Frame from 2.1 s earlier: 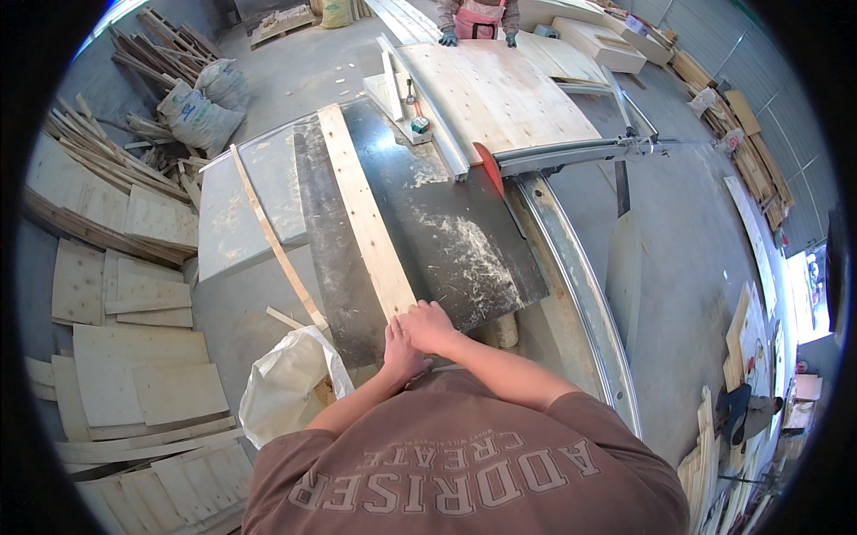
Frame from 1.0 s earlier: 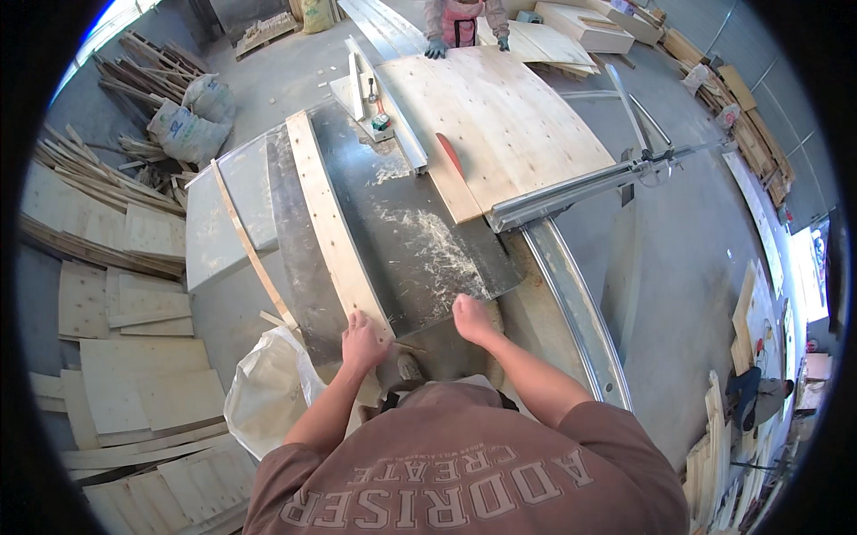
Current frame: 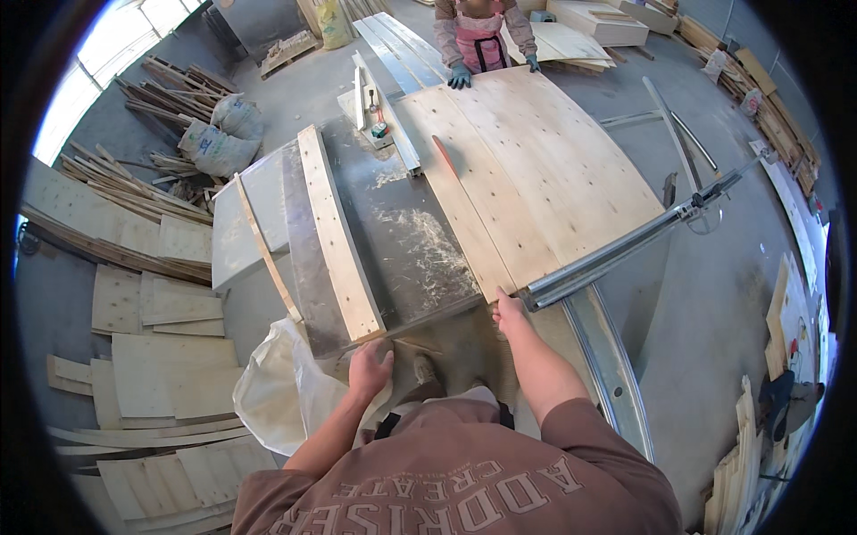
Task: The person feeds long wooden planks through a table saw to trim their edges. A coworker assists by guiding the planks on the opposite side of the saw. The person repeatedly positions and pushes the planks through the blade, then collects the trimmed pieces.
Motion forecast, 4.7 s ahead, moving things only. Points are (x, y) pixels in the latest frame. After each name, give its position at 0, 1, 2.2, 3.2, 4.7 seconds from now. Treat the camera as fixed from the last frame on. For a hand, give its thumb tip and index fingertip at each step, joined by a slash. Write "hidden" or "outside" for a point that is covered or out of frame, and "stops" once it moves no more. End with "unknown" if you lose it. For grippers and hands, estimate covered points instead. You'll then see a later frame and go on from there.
pale plywood strip: (465, 221) (477, 263) (323, 234) (305, 219) (323, 226)
left hand: (391, 355)/(382, 340) (481, 346)/(473, 340) (329, 241)/(334, 244) (345, 264)/(325, 266) (368, 279)/(326, 266)
right hand: (498, 287)/(497, 300) (541, 389)/(541, 393) (366, 354)/(367, 355) (356, 343)/(357, 343) (391, 351)/(389, 347)

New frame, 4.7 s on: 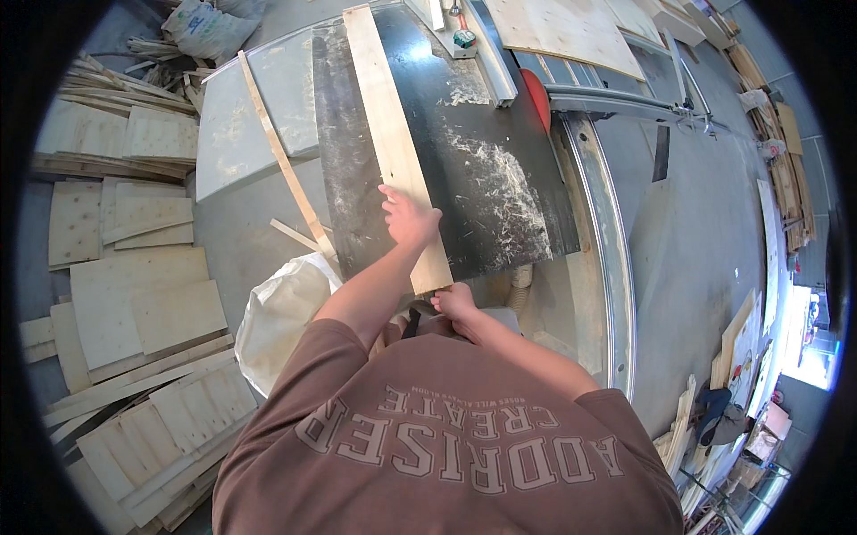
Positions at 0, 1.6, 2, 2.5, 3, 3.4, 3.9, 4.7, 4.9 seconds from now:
knotty plywood strip: hidden hidden hidden hidden hidden hidden (536, 188) (547, 233) (546, 241)
left hand: (434, 215)/(379, 189) (434, 215)/(379, 195) (433, 246)/(376, 233) (447, 282)/(413, 257) (444, 295)/(415, 259) (440, 297)/(410, 258) (454, 283)/(432, 249) (557, 293)/(551, 291) (567, 329)/(566, 326)
right hand: (440, 298)/(434, 291) (437, 277)/(434, 288) (444, 277)/(443, 290) (497, 290)/(493, 294) (530, 298)/(528, 301) (539, 257)/(537, 265) (548, 281)/(542, 284) (563, 389)/(562, 386) (573, 416)/(574, 411)

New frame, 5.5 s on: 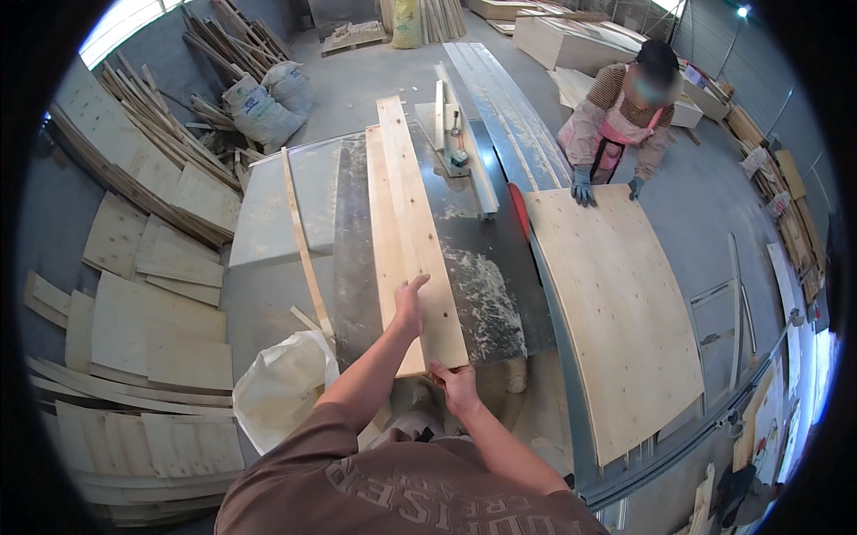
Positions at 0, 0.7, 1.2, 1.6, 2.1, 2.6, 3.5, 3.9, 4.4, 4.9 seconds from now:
knotty plywood strip: (416, 221) (380, 234) (377, 231) stops
left hand: (428, 278)/(428, 280) (414, 317)/(371, 299) (418, 326)/(375, 303) stops
right hand: (434, 365)/(437, 361) (412, 369)/(426, 365) (410, 383)/(427, 365) (416, 380)/(427, 363) (413, 380)/(425, 363) (421, 370)/(426, 364) stops

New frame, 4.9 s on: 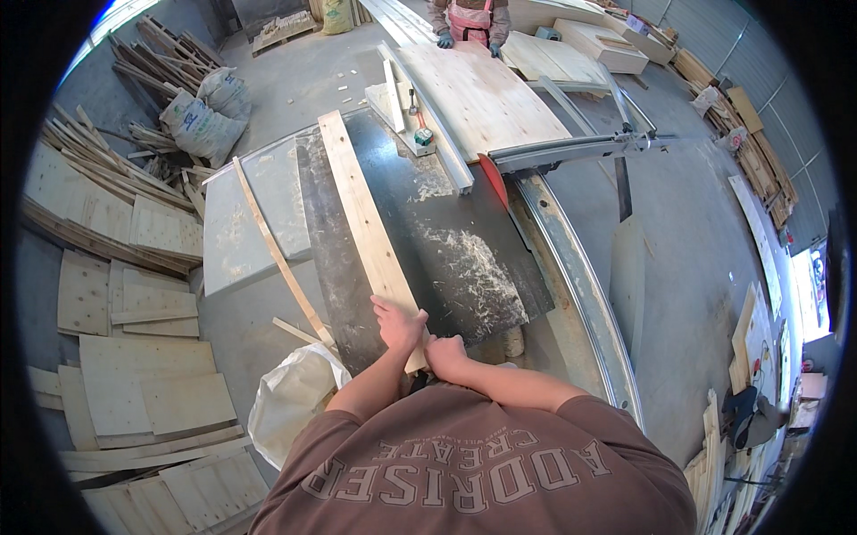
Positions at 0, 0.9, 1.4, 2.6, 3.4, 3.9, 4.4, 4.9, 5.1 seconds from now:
knotty plywood strip: (363, 222) (375, 239) (375, 239) (375, 239) (375, 239) hidden hidden hidden hidden
long plywood strips: hidden hidden hidden (516, 283) (467, 243) (374, 239) (367, 231) stops
left hand: (422, 314)/(371, 298) (440, 357)/(422, 325) (434, 358)/(417, 325) (526, 357)/(509, 345) (481, 285)/(476, 282) (386, 273)/(379, 277) (390, 272)/(378, 273) (395, 284)/(378, 279) (396, 283)/(374, 277)
right hand: (433, 358)/(437, 348) (470, 353)/(477, 336) (514, 310)/(525, 314) (562, 390)/(557, 393) (548, 405)/(545, 405) (421, 365)/(424, 369) (416, 353)/(420, 361) (415, 361)/(416, 372) (413, 356)/(415, 365)

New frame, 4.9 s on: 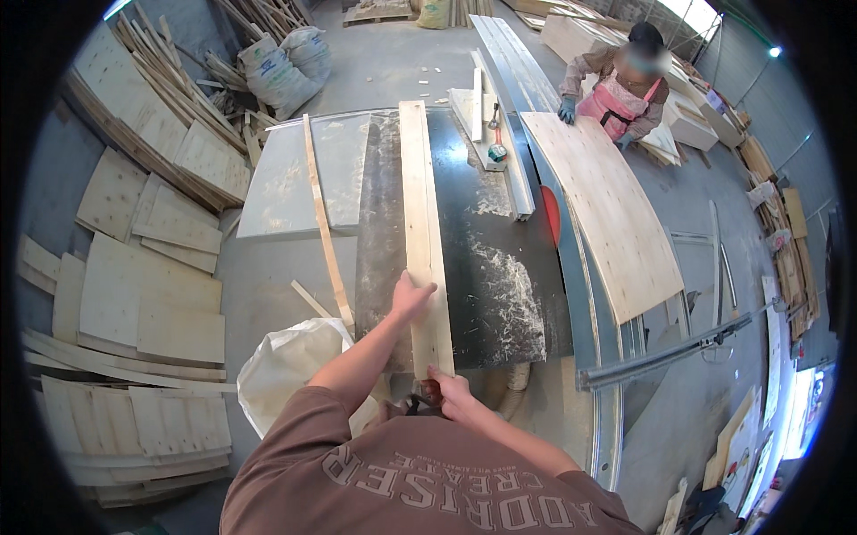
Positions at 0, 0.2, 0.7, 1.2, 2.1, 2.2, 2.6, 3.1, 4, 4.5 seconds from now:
left hand: (434, 286)/(418, 277) (435, 285)/(414, 273) (448, 312)/(405, 281) (449, 317)/(405, 286) (448, 339)/(412, 299) (447, 338)/(411, 300) (449, 339)/(414, 301) (448, 354)/(414, 297) (443, 350)/(413, 296) (441, 350)/(413, 297)
right hand: (429, 366)/(427, 377) (429, 360)/(428, 369) (437, 371)/(437, 382) (433, 368)/(430, 373) (427, 364)/(422, 372) (427, 366)/(422, 373) (422, 365)/(418, 369) (419, 365)/(418, 367) (431, 368)/(428, 371) (530, 341)/(534, 352)

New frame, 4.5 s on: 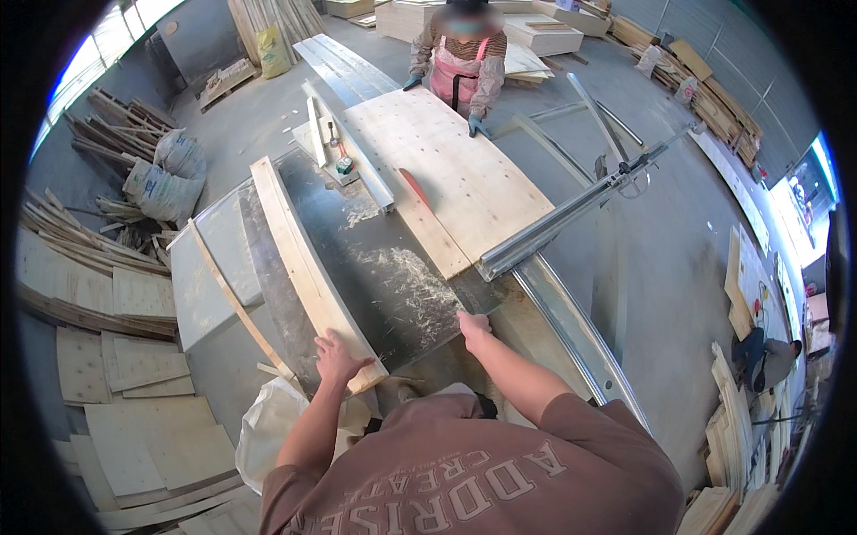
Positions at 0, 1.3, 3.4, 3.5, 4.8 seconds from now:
plywood strip with dark knots: hidden (461, 281) (295, 263) (295, 261) (301, 261)
left hand: (372, 363)/(325, 329) (466, 372)/(453, 356) (337, 319)/(313, 315) (339, 323)/(311, 319) (355, 319)/(319, 323)
right hand: (458, 314)/(472, 321) (512, 368)/(511, 369) (362, 385)/(366, 391) (365, 387)/(370, 394) (372, 393)/(371, 341)

